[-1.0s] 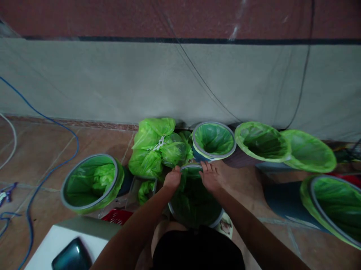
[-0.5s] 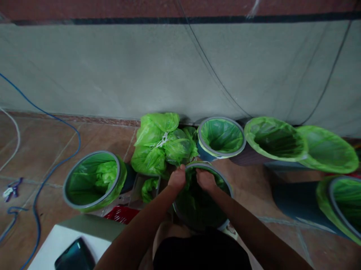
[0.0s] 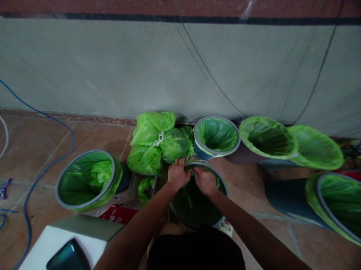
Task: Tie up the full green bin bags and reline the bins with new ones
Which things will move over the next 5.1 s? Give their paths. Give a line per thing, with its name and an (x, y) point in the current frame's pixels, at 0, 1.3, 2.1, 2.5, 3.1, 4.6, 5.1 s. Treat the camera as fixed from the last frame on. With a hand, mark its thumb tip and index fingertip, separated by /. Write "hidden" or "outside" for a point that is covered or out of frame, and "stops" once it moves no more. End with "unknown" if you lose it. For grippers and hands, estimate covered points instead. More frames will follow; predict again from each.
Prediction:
dark bin with grey rim and green liner: (199, 196) (199, 196) (198, 195) (199, 195) (208, 196) stops
left hand: (189, 170)/(184, 161) (182, 168)/(186, 164) (182, 170)/(181, 166) (189, 173)/(188, 160) (191, 171)/(193, 165) (187, 171)/(187, 167) (199, 173)/(194, 160)
right hand: (196, 172)/(194, 171) (201, 167)/(199, 162) (208, 170)/(206, 167) (219, 174)/(224, 167) (219, 173)/(218, 165) (204, 166)/(201, 163) (216, 171)/(217, 160)

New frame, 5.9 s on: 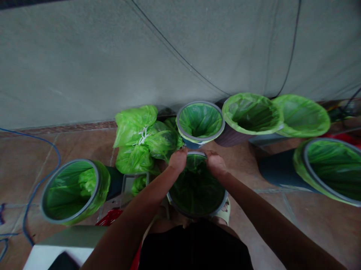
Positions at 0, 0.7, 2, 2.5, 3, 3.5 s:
dark bin with grey rim and green liner: (197, 185) (197, 186) (196, 184) (200, 190) (198, 193) (197, 191)
left hand: (183, 158)/(186, 153) (190, 156)/(190, 154) (185, 158)/(185, 150) (174, 178)/(171, 178) (203, 164)/(199, 158) (197, 162)/(196, 158)
right hand: (207, 159)/(204, 156) (200, 157)/(201, 153) (219, 168)/(218, 163) (225, 164)/(227, 157) (210, 166)/(211, 162) (211, 165)/(211, 163)

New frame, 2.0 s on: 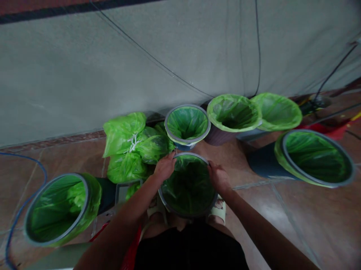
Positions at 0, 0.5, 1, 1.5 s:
dark bin with grey rim and green liner: (188, 185) (193, 191) (191, 194) (190, 193)
left hand: (176, 161)/(175, 153) (166, 182)/(164, 182) (194, 165)/(190, 159) (188, 163)/(187, 160)
right hand: (208, 167)/(208, 162) (214, 163)/(215, 156) (200, 166)/(201, 162) (201, 165)/(201, 164)

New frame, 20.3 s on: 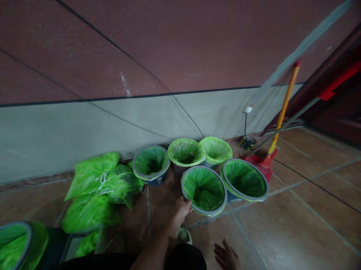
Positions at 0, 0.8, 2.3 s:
grey-rimmed bin holding crumpled green bags: (20, 248) (20, 248) (29, 263)
left hand: (193, 201)/(191, 200) (139, 190)/(138, 190) outside
right hand: (223, 237)/(220, 241) (205, 216)/(205, 219) outside/(15, 268)

